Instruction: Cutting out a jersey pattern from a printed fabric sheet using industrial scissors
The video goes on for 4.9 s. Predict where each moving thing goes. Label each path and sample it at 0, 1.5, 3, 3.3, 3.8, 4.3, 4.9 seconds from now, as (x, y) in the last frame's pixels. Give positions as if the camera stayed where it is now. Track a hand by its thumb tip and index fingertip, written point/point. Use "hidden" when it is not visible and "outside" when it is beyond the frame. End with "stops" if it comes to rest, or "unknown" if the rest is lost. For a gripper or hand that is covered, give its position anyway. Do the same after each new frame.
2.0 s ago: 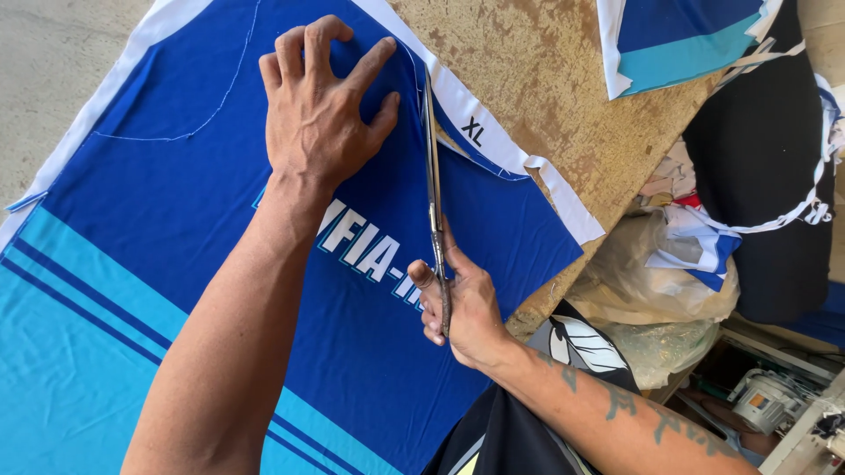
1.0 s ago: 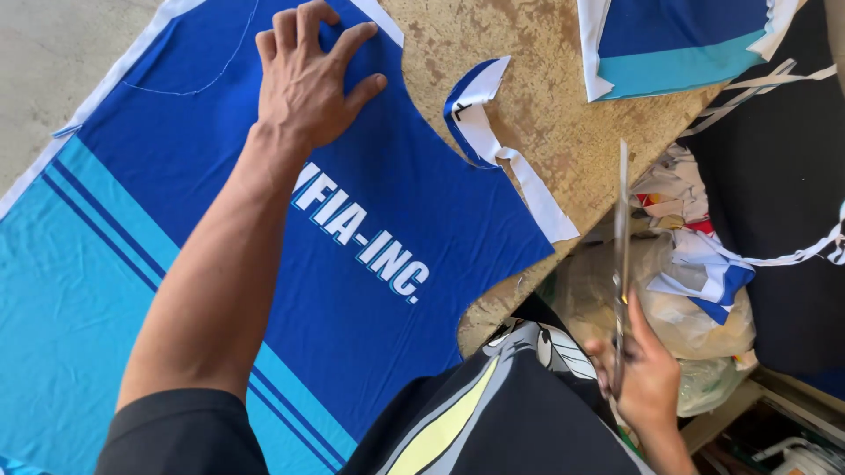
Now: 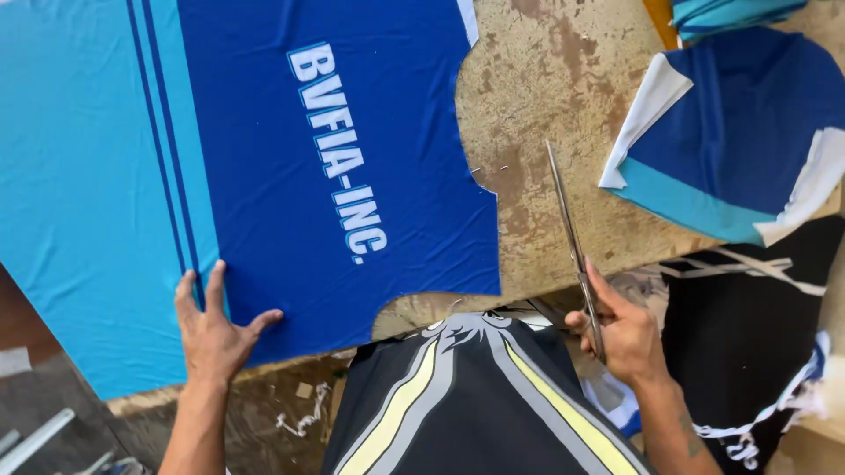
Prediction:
large metal scissors: (578, 261) (504, 201) (465, 80) (500, 57) (602, 172) (620, 130) (662, 96)
blue and turquoise printed jersey panel: (211, 172) (252, 210) (249, 226) (249, 226) (249, 226) (244, 235) (298, 261)
short bent white fabric strip: hidden (448, 27) (448, 27) outside (569, 53) stops
left hand: (278, 313)/(220, 263) (413, 93)/(384, 50) (409, 98)/(385, 53) (406, 95)/(382, 45) (439, 131)/(389, 52) (421, 297)/(341, 236) (415, 299)/(387, 275)
right hand: (568, 320)/(584, 271) (514, 244)/(518, 206) (467, 134)/(483, 87) (501, 82)/(499, 69) (607, 221)/(619, 173) (645, 190)/(633, 126) (721, 128)/(666, 89)

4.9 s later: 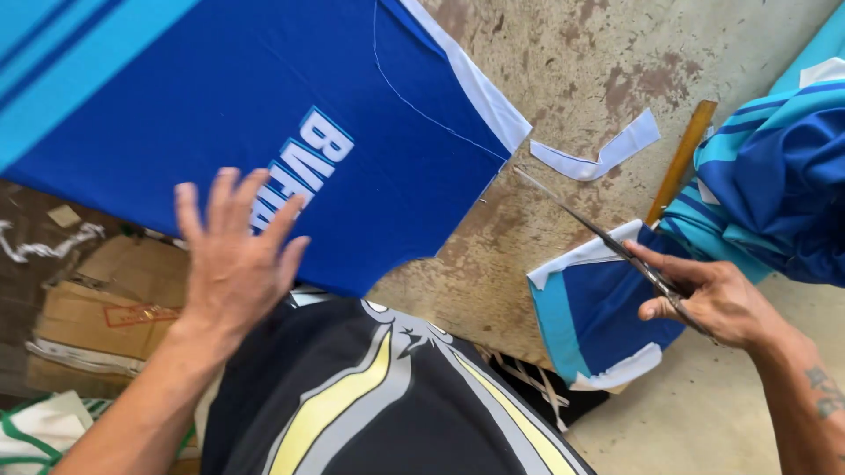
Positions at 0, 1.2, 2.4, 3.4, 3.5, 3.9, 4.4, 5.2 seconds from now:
large metal scissors: (627, 255) (575, 189) (523, 171) (474, 173) (471, 172) (446, 171) (409, 176) (367, 147)
blue and turquoise printed jersey panel: (198, 86) (207, 128) (165, 99) (133, 48) (143, 52) (140, 2) outside outside
left hand: (304, 240)/(298, 196) (424, 251)/(432, 216) (419, 256)/(430, 216) (404, 269)/(419, 202) (400, 269)/(416, 199) (377, 245)/(398, 185) (310, 135)/(320, 72) (286, 114)/(315, 66)
right hand: (642, 313)/(632, 251) (621, 252)/(600, 190) (557, 248)/(550, 169) (491, 248)/(502, 181) (475, 260)/(496, 181) (431, 262)/(466, 182) (371, 265)/(428, 193) (299, 208)/(378, 166)

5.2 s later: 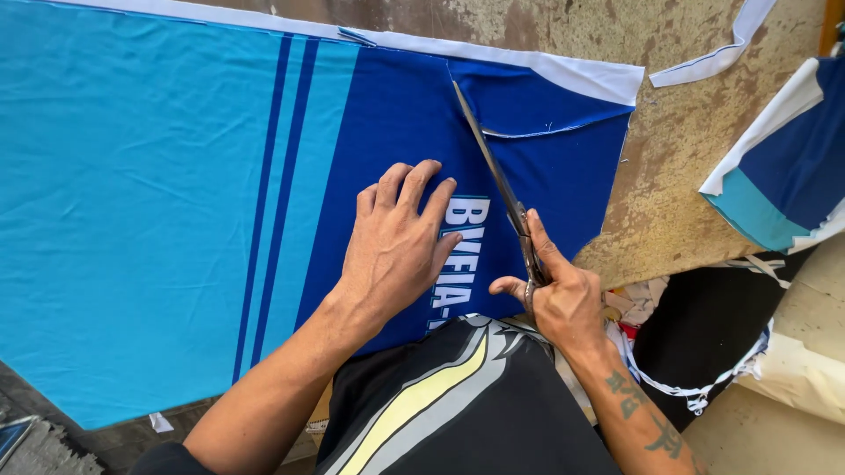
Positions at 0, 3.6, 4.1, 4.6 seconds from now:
large metal scissors: (512, 205) (569, 102) (546, 105) (495, 102)
right hand: (494, 287)/(532, 214) (624, 172)/(593, 97) (603, 176)/(564, 94) (551, 171)/(508, 85)

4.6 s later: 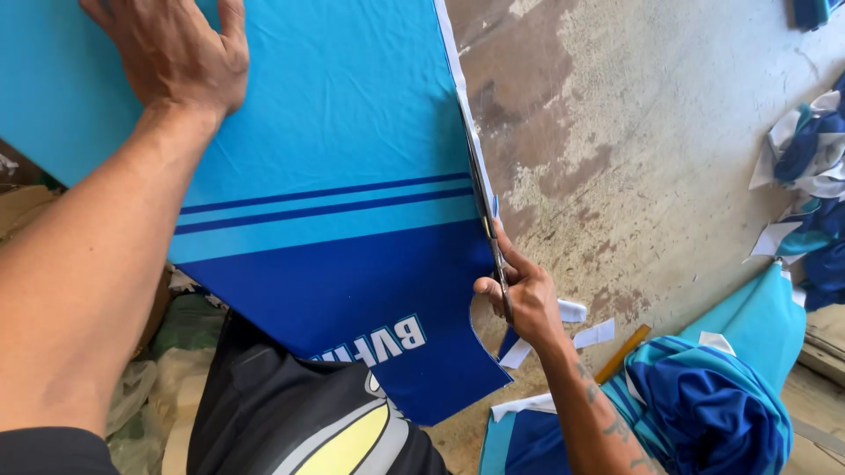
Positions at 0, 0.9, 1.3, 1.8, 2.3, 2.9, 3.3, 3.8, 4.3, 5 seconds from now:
large metal scissors: (486, 218) (515, 257) (494, 244) (481, 216) (469, 178) (460, 129) (459, 94) (435, 36) outside outside
blue and turquoise printed jersey panel: hidden (309, 192) (310, 185) (310, 185) (301, 169) (292, 155) (276, 129) (257, 104) (252, 84) (236, 78)
right hand: (475, 282)/(493, 222) (512, 334)/(528, 273) (482, 311)/(506, 250) (459, 269)/(490, 213) (447, 236)/(483, 177) (437, 188)/(474, 126) (426, 154)/(469, 87) (406, 100)/(449, 50) (396, 67)/(445, 6) outside

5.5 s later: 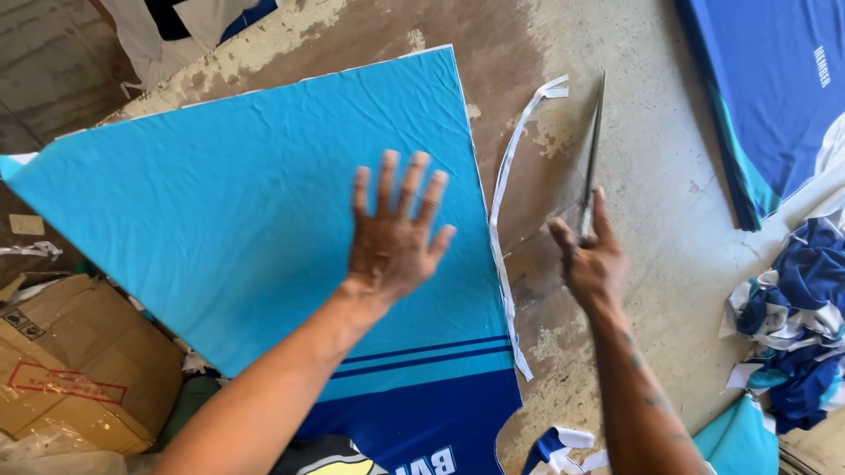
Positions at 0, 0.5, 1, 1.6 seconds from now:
large metal scissors: (589, 191) (597, 221) (550, 199) (543, 195)
blue and turquoise printed jersey panel: (317, 264) (329, 261) (333, 243) (328, 239)
left hand: (444, 228)/(435, 177) (423, 334)/(436, 287) (426, 322)/(438, 281) (427, 320)/(439, 279)
right hand: (557, 224)/(599, 195) (638, 278)/(606, 215) (596, 256)/(562, 186) (584, 258)/(553, 181)

